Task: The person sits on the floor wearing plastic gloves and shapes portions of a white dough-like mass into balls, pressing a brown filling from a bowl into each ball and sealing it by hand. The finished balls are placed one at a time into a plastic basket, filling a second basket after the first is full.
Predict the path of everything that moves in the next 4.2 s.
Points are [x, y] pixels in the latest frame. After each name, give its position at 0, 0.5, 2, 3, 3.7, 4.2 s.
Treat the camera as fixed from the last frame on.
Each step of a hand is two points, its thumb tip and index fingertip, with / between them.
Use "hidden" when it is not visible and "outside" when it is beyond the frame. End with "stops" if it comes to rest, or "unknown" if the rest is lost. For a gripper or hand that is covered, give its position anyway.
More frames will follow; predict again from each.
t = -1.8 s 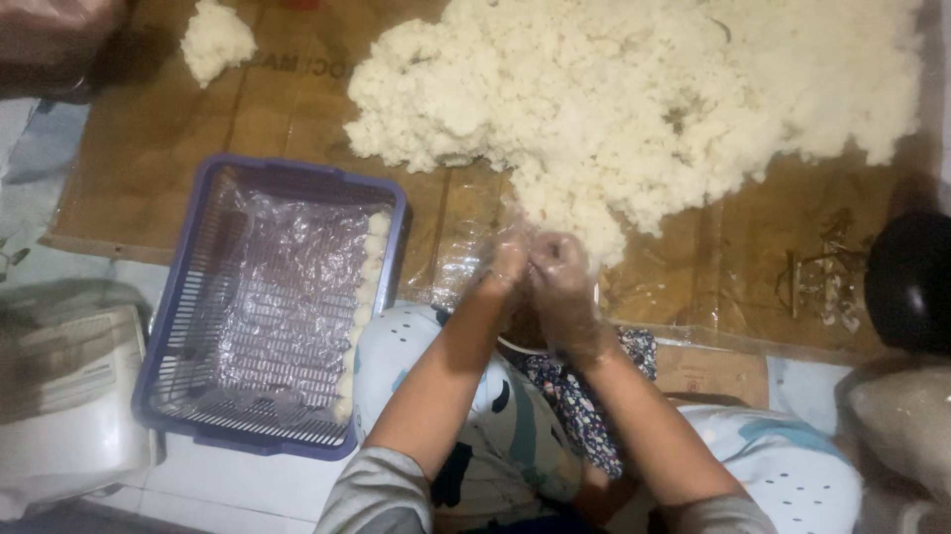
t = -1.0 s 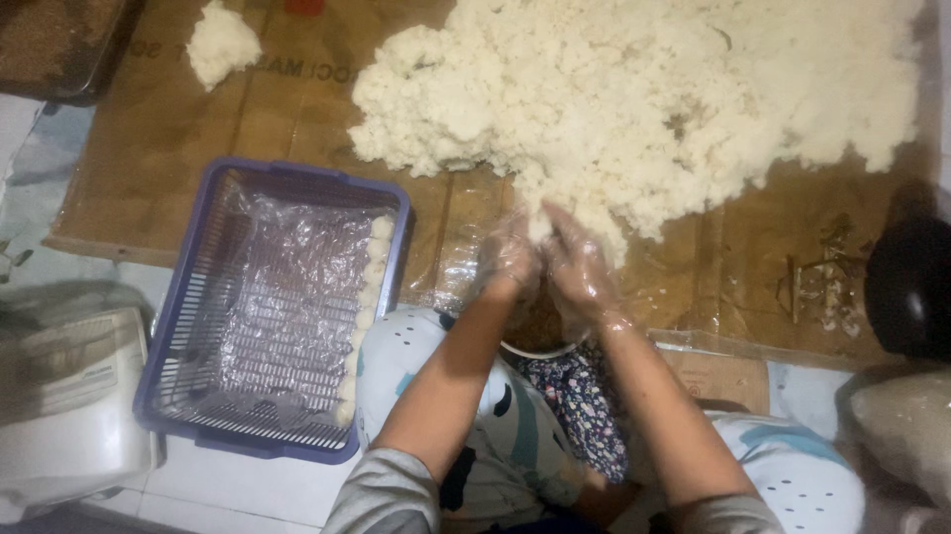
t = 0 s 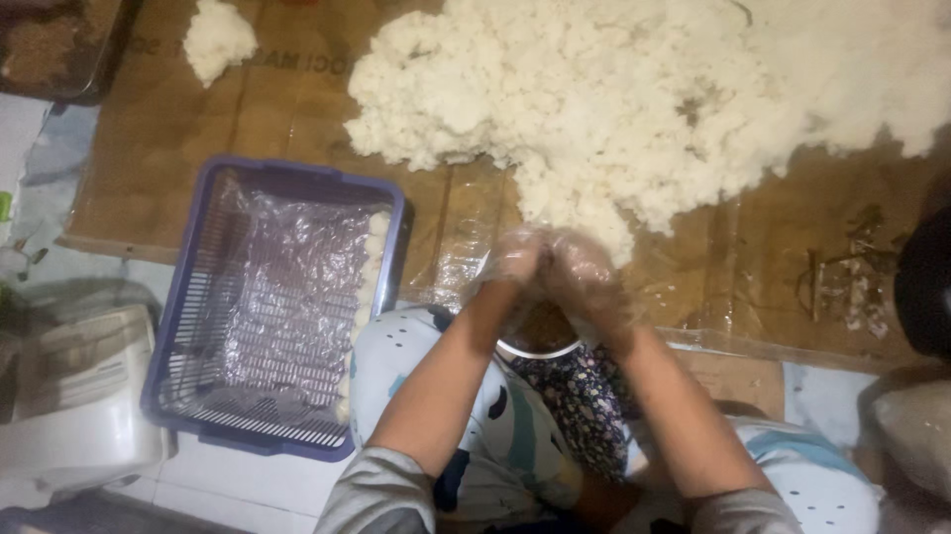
white filled dough ball: [544, 252] [484, 201] [324, 406] stops
white filled dough ball: hidden hidden [545, 257] [541, 247] [539, 237] [533, 267]
left hand: [550, 232]/[548, 231] [526, 212]/[517, 185] [541, 205]/[563, 218] [540, 219]/[550, 212] [520, 205]/[535, 201] [522, 200]/[537, 212]
right hand: [557, 259]/[551, 245] [625, 232]/[624, 222] [561, 252]/[542, 237] [559, 245]/[559, 236] [565, 254]/[563, 234] [528, 279]/[524, 222]

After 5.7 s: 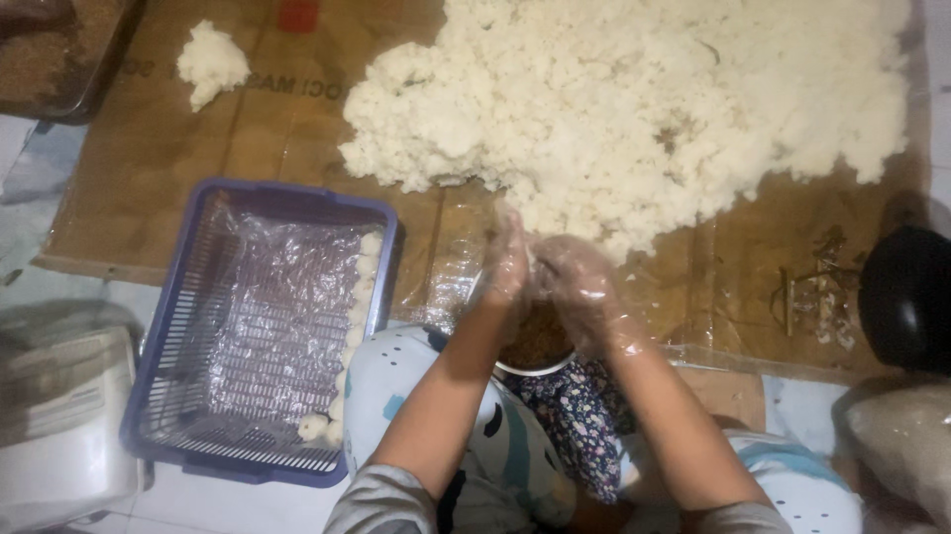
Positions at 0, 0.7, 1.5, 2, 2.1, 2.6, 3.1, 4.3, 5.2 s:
white filled dough ball: [533, 260] [544, 260] [394, 357] [290, 424] stops
white filled dough ball: hidden hidden hidden hidden hidden [641, 253] [522, 251] [519, 251] [533, 260]
left hand: [519, 210]/[529, 225] [563, 260]/[567, 245] [321, 417]/[316, 403] [467, 249]/[458, 224] [544, 230]/[548, 219] [549, 226]/[543, 225] [484, 202]/[516, 208] [503, 208]/[523, 221] [515, 217]/[549, 214]
right hand: [540, 257]/[532, 258] [663, 226]/[664, 223] [639, 272]/[641, 267] [637, 262]/[640, 252] [629, 263]/[631, 254] [614, 263]/[614, 256] [525, 260]/[533, 234] [552, 271]/[547, 270] [548, 256]/[537, 245]

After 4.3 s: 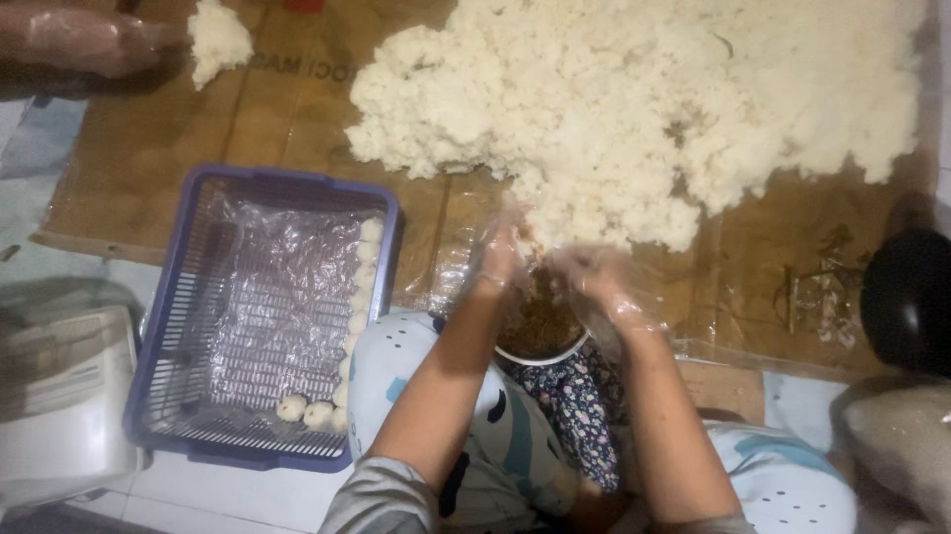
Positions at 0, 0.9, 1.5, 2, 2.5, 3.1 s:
white filled dough ball: [526, 240] [540, 249] [549, 249] [545, 256] [536, 226] [539, 248]
left hand: [513, 196]/[531, 210] [525, 204]/[558, 203] [529, 213]/[545, 217] [537, 217]/[550, 224] [519, 205]/[541, 232] [523, 209]/[503, 220]
right hand: [559, 261]/[553, 260] [556, 246]/[545, 234] [569, 242]/[566, 228] [528, 263]/[528, 238] [546, 241]/[544, 210] [560, 227]/[560, 213]

